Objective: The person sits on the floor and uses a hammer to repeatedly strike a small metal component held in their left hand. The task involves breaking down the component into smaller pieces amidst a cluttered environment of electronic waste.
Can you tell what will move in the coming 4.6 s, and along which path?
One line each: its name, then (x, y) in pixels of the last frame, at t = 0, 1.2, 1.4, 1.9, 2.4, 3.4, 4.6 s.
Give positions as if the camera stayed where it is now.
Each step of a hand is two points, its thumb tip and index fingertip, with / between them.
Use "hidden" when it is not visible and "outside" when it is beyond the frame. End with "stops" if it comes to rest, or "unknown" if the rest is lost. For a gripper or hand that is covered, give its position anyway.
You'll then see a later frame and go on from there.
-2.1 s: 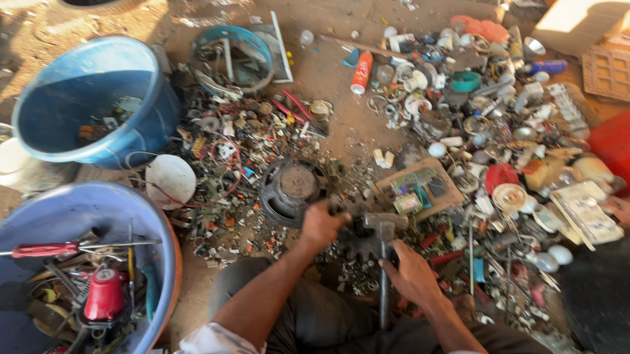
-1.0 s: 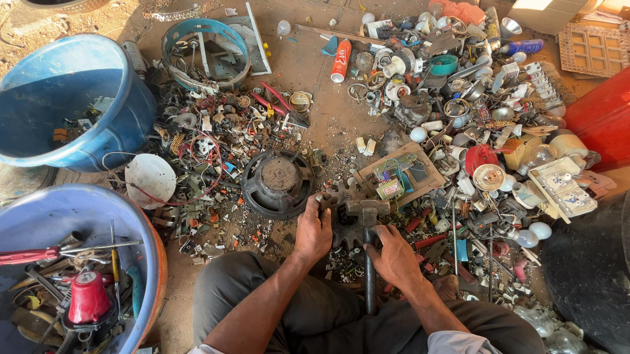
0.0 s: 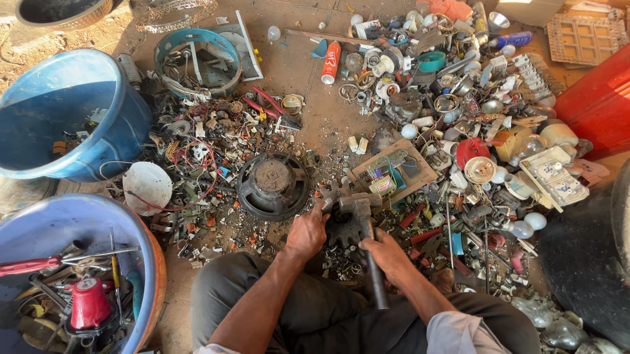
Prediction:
steel hammer: (367, 232) (357, 220) (417, 235) (396, 216) (416, 209) (400, 210) (354, 213)
left hand: (323, 217)/(321, 201) (325, 219)/(322, 212) (326, 221)/(323, 215) (327, 218)/(323, 215) stops
right hand: (359, 242)/(360, 240) (361, 258)/(370, 223) (394, 266)/(411, 230) (382, 257)/(412, 213) (396, 254)/(412, 226) (381, 251)/(395, 222) (354, 250)/(362, 217)

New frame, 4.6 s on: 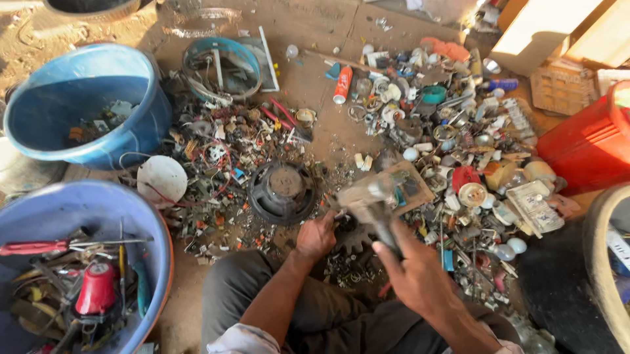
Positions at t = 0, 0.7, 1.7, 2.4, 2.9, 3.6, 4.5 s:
steel hammer: (377, 214) (398, 267) (389, 261) (385, 265) (385, 265) (397, 260) (351, 230)
small dark metal component: (339, 214) (299, 199) (330, 211) (331, 216) (326, 217) stops
left hand: (331, 228)/(334, 216) (314, 204)/(314, 203) (330, 217)/(329, 208) (334, 223)/(328, 212) (329, 221)/(323, 216) (328, 221)/(320, 220) (330, 222)/(321, 225)
right hand: (377, 246)/(384, 218) (391, 268)/(394, 269) (366, 269)/(371, 276) outside outside (394, 254)/(390, 264) (357, 257)/(366, 227)

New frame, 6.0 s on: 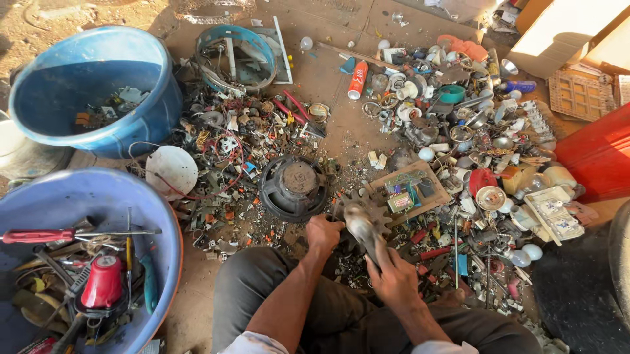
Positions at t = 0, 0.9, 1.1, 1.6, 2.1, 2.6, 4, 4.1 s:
steel hammer: (365, 236) (365, 228) (376, 226) (372, 241) (378, 235) (372, 231) (366, 231) (373, 237)
small dark metal component: (337, 222) (335, 219) (334, 213) (346, 210) (331, 215) (328, 210) (324, 209) (324, 204)
left hand: (343, 223)/(334, 219) (338, 224)/(333, 221) (341, 222)/(330, 221) (347, 219)/(342, 206) (337, 217)/(328, 220) (335, 218)/(326, 220) (334, 214)/(322, 216) (332, 213)/(326, 218)

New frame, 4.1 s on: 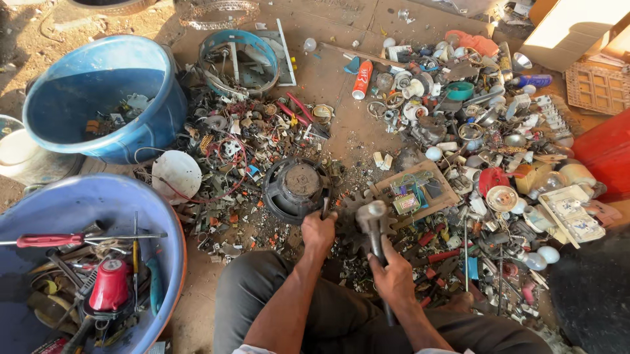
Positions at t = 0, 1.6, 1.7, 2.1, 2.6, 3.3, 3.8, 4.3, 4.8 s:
steel hammer: (375, 238) (369, 248) (369, 248) (369, 248) (369, 248) (369, 244) (379, 243) (392, 239) (388, 241)
small dark metal component: (326, 206) (330, 218) (325, 221) (273, 194) (297, 198) (328, 205) (336, 213) (344, 208) (354, 212)
left hand: (334, 214)/(328, 219) (334, 224)/(327, 216) (332, 227)/(324, 221) (294, 196)/(289, 197) (292, 148)/(281, 147) (342, 218)/(341, 212) (341, 219)/(336, 215) (351, 209)/(355, 197) (364, 214)/(367, 203)

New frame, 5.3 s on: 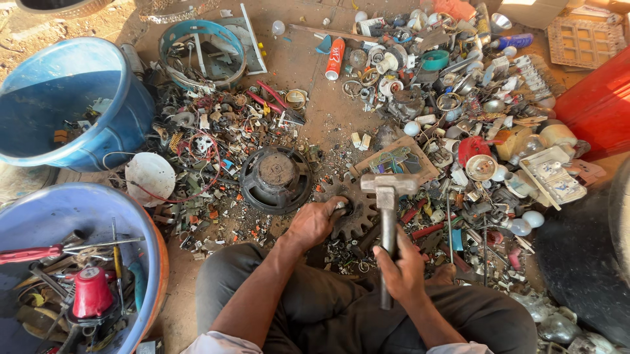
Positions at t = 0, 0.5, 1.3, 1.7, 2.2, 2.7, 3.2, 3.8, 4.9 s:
steel hammer: (388, 216) (399, 212) (385, 215) (357, 222) (360, 221) (360, 227) (394, 246) (381, 255) (376, 259)
small dark metal component: (339, 206) (337, 208) (338, 206) (334, 209) (329, 211) (324, 213) (299, 183) (336, 194) (347, 203)
left hand: (340, 213)/(343, 201) (341, 212)/(339, 202) (337, 215)/(341, 202) (333, 212)/(340, 207) (339, 214)/(338, 209) (333, 212)/(337, 203) (309, 182)/(314, 181) (337, 204)/(337, 202) (338, 204)/(337, 201)
right hand: (375, 249)/(384, 224) (384, 260)/(403, 221) (388, 263)/(400, 225) (367, 258)/(379, 223) (366, 255)/(380, 223) (367, 260)/(378, 227) (385, 260)/(384, 253) (366, 271)/(385, 262) (359, 268)/(382, 264)

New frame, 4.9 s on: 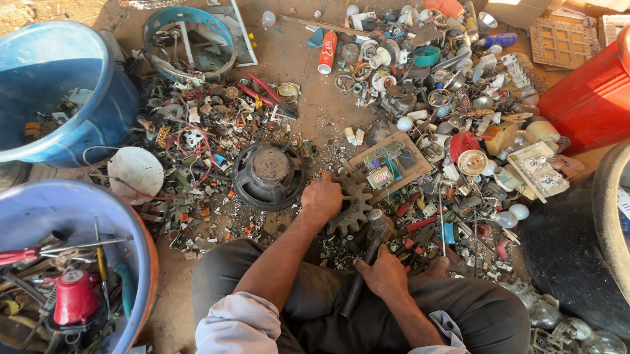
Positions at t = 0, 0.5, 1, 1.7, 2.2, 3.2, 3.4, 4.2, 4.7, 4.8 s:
steel hammer: (371, 251) (371, 248) (373, 245) (373, 245) (373, 245) (382, 257) (372, 230) (349, 216) (354, 215) (354, 218)
small dark metal component: (343, 197) (346, 201) (281, 177) (286, 191) (322, 207) (315, 204) stops
left hand: (334, 197)/(332, 194) (337, 200)/(332, 199) (301, 181)/(298, 187) (303, 197)/(303, 202) (324, 212)/(325, 212) (322, 208)/(316, 200) stops
right hand: (356, 260)/(378, 255) (357, 261)/(379, 257) (320, 250)/(319, 240) (336, 241)/(336, 236) (497, 319)/(508, 319) (377, 247)/(382, 246) (361, 250)/(378, 224) (357, 226)/(350, 207) (359, 233)/(355, 208) (357, 236)/(357, 212)

